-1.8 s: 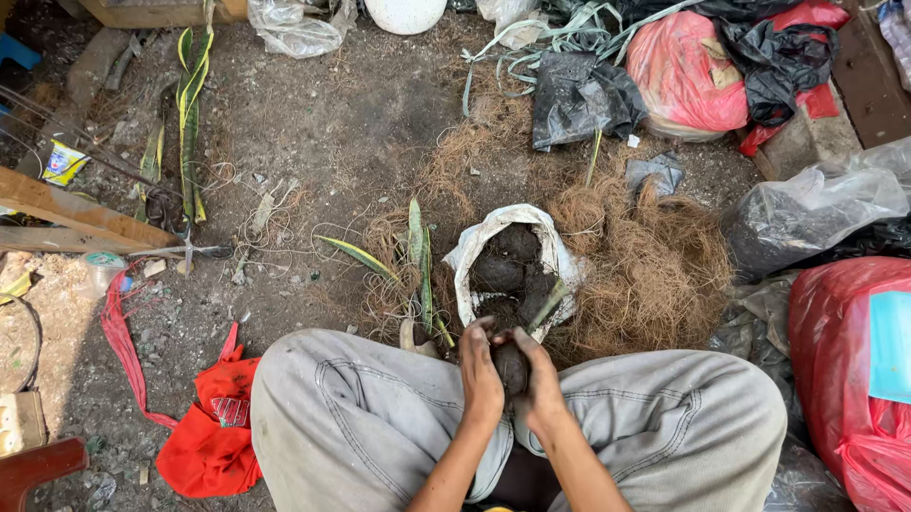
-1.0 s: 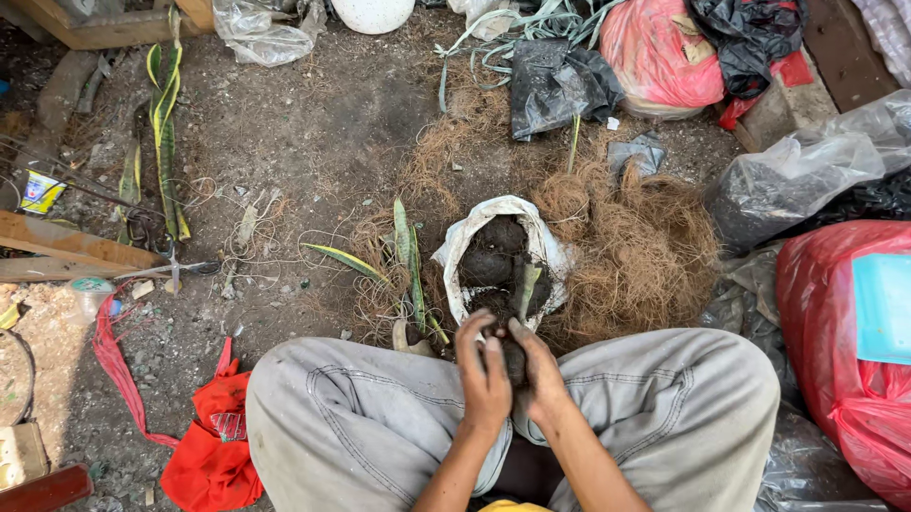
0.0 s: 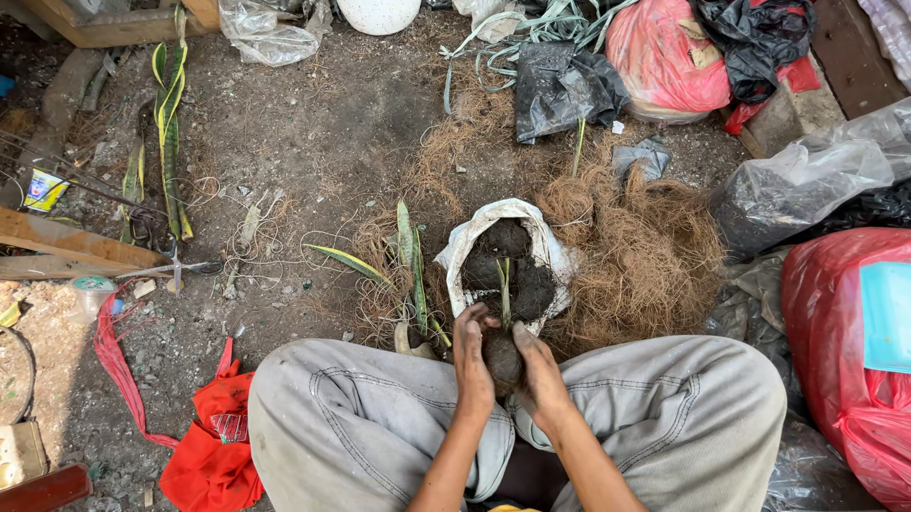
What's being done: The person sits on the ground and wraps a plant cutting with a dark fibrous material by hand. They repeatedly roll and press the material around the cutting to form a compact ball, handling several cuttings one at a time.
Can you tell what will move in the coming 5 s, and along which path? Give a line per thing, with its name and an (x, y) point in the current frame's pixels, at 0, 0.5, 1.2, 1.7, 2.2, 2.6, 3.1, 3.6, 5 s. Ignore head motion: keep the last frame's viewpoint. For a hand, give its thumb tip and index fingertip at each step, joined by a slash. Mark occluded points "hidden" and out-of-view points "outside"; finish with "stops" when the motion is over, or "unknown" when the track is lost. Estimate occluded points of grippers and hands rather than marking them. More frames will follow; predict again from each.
left hand: (471, 324)/(483, 308) (491, 339)/(483, 309) (485, 328)/(455, 293) (503, 344)/(480, 310) (464, 332)/(466, 308) (448, 319)/(477, 298) (476, 328)/(483, 306) (497, 345)/(485, 314) (468, 322)/(475, 303)
right hand: (522, 332)/(505, 337) (507, 331)/(498, 335) (512, 334)/(503, 325) (511, 332)/(500, 331) (519, 326)/(504, 335) (504, 331)/(491, 329) (501, 330)/(491, 329) (507, 333)/(491, 333) (508, 323)/(489, 326)

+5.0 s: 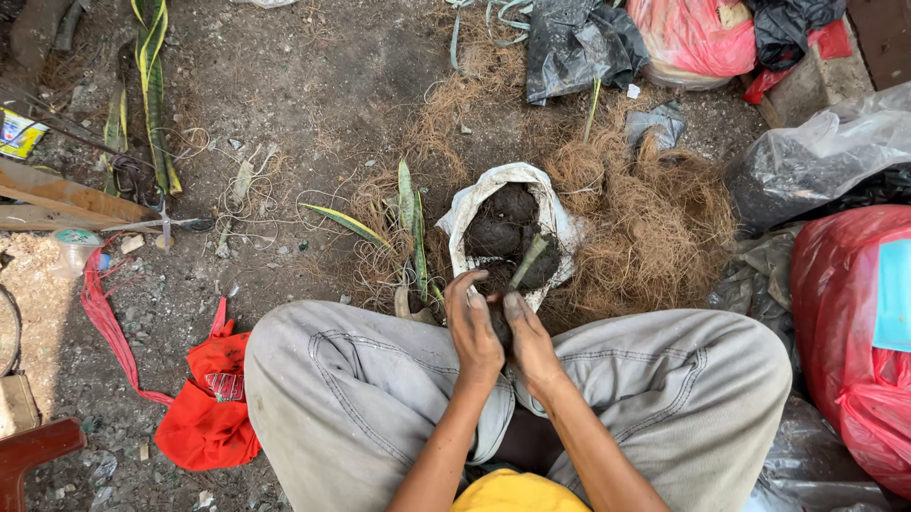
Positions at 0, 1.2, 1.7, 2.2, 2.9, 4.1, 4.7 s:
left hand: (474, 296)/(480, 275) (478, 295)/(489, 279) (458, 286)/(479, 280) (485, 299)/(483, 279) (500, 310)/(488, 286) (476, 327)/(486, 289) (488, 327)/(484, 288)

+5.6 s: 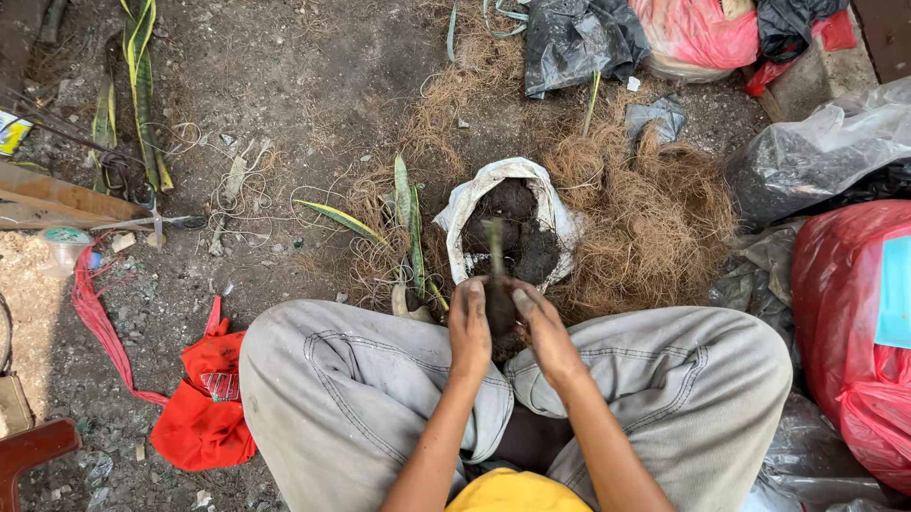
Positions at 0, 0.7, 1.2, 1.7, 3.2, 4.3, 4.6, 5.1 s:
plant cutting with dark fibre ball: (500, 304) (474, 309) (475, 304) (482, 300) (482, 294) (490, 306) (490, 306) (474, 287)
clump of dark fibrous material: (535, 253) (545, 257) (519, 275) (515, 288) (520, 288) (516, 298) (516, 296) (515, 287)
left hand: (472, 286)/(484, 282) (461, 277)/(468, 289) (466, 279)/(463, 276) (507, 291)/(472, 274) (494, 283)/(482, 271) (478, 271)/(488, 274) (473, 276)/(482, 276) (495, 278)/(479, 266)
right hand: (520, 297)/(507, 287) (540, 267)/(570, 253) (533, 279)/(535, 264) (515, 284)/(513, 280) (508, 307)/(520, 267) (504, 292)/(512, 279) (513, 283)/(519, 277) (509, 293)/(506, 284)

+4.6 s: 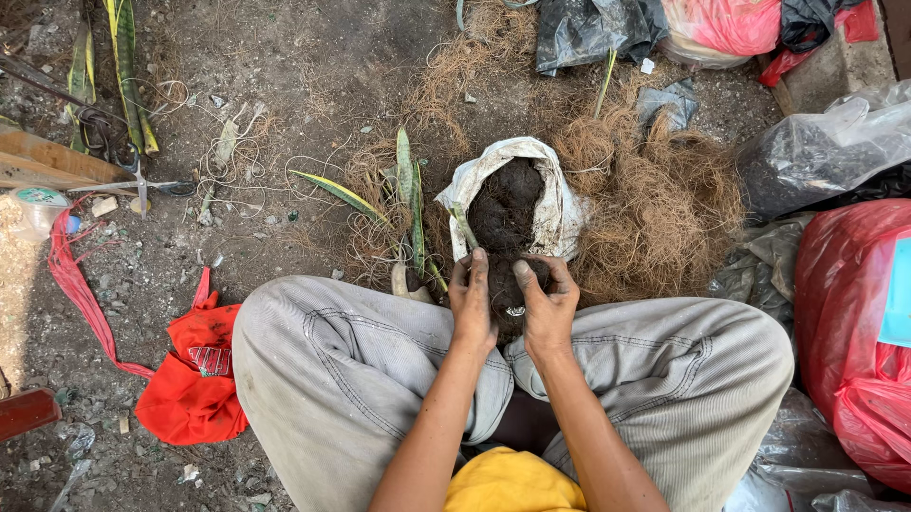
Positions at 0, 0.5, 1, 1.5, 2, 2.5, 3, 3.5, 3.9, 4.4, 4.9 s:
plant cutting with dark fibre ball: (492, 289) (477, 269) (490, 283) (495, 293) (504, 295) (488, 277) (494, 275) (497, 285) stops
clump of dark fibrous material: (521, 279) (519, 270) (522, 276) (524, 280) (528, 274) (524, 260) (525, 265) (542, 256) (543, 259) (543, 259) (537, 254)
left hand: (477, 257)/(485, 258) (499, 260)/(482, 248) (482, 256)/(472, 251) (487, 254)/(490, 250) (498, 258)/(497, 261) (481, 251)/(475, 239) (482, 250)/(484, 246) (509, 264)/(506, 265) (521, 273)/(512, 257) (521, 275)/(501, 258) (506, 263)/(499, 252)
right hand: (518, 266)/(524, 261) (513, 276)/(509, 267) (505, 275)/(509, 263) (509, 275)/(514, 261) (522, 273)/(523, 259) (530, 255)/(541, 232) (524, 265)/(529, 255) (566, 247)/(563, 237) (540, 260)/(545, 244) (562, 242)/(563, 242) (534, 258)/(551, 231)

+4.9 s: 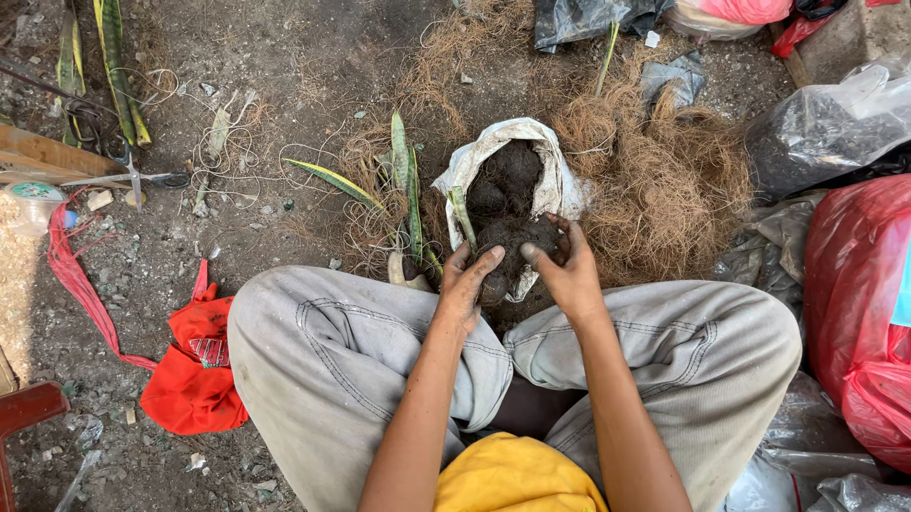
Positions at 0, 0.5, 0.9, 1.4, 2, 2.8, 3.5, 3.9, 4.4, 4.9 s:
clump of dark fibrous material: (530, 242) (525, 248) (527, 246) (538, 239) (543, 236) (530, 222) (521, 244) (515, 245) (518, 226) hidden
left hand: (497, 252)/(491, 240) (505, 256)/(502, 243) (505, 255)/(494, 241) (510, 257)/(487, 243) (512, 259)/(502, 245) (478, 251)/(480, 237) (498, 258)/(489, 247) (451, 242)/(470, 237) (456, 245)/(448, 235) (472, 246)/(474, 245)
right hand: (526, 246)/(543, 217) (537, 245)/(535, 247) (548, 241)/(547, 247) (557, 234)/(568, 224) (564, 222)/(566, 215) (544, 230)/(550, 209) (518, 254)/(517, 251) (528, 249)/(535, 244) (493, 259)/(501, 257) (505, 253)/(494, 237)

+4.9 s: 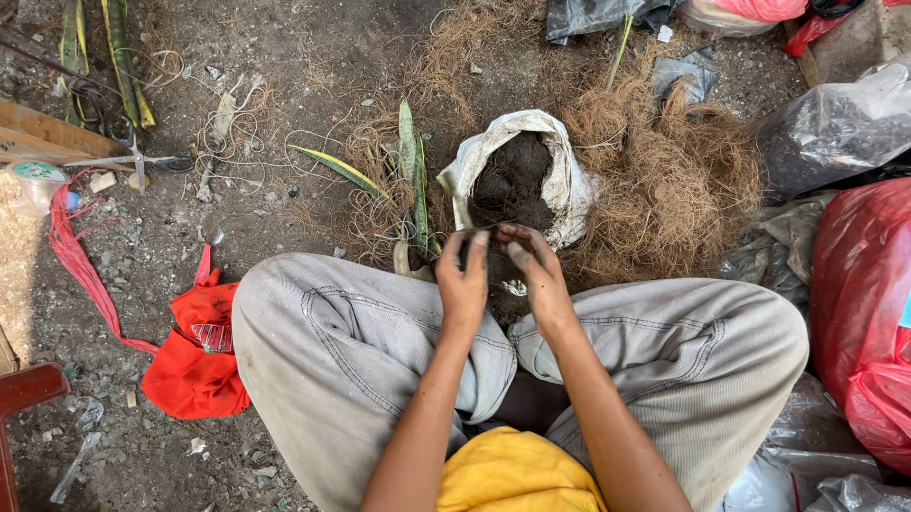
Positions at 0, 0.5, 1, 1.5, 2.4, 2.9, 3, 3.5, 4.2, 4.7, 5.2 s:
plant cutting with dark fibre ball: (491, 260) (506, 273) (509, 290) (512, 285) (507, 284) (509, 287) (508, 288) (510, 282) (511, 287) (515, 285) (501, 281)
left hand: (480, 239)/(482, 238) (474, 243)/(487, 233) (460, 241)/(494, 233) (499, 258)/(496, 225) (474, 253)/(487, 237) (482, 254)/(496, 241) (481, 256)/(495, 244) (507, 276)/(493, 241) (474, 256)/(471, 236) (494, 252)/(498, 236) (461, 249)/(487, 241)
right hand: (513, 246)/(502, 230) (527, 240)/(516, 255) (514, 251)/(496, 249) (515, 256)/(502, 249) (520, 251)/(499, 254) (517, 261)/(510, 254) (518, 260)/(513, 252) (524, 252)/(507, 255) (517, 260)/(508, 262) (528, 263)/(508, 261) (525, 256)/(516, 248)

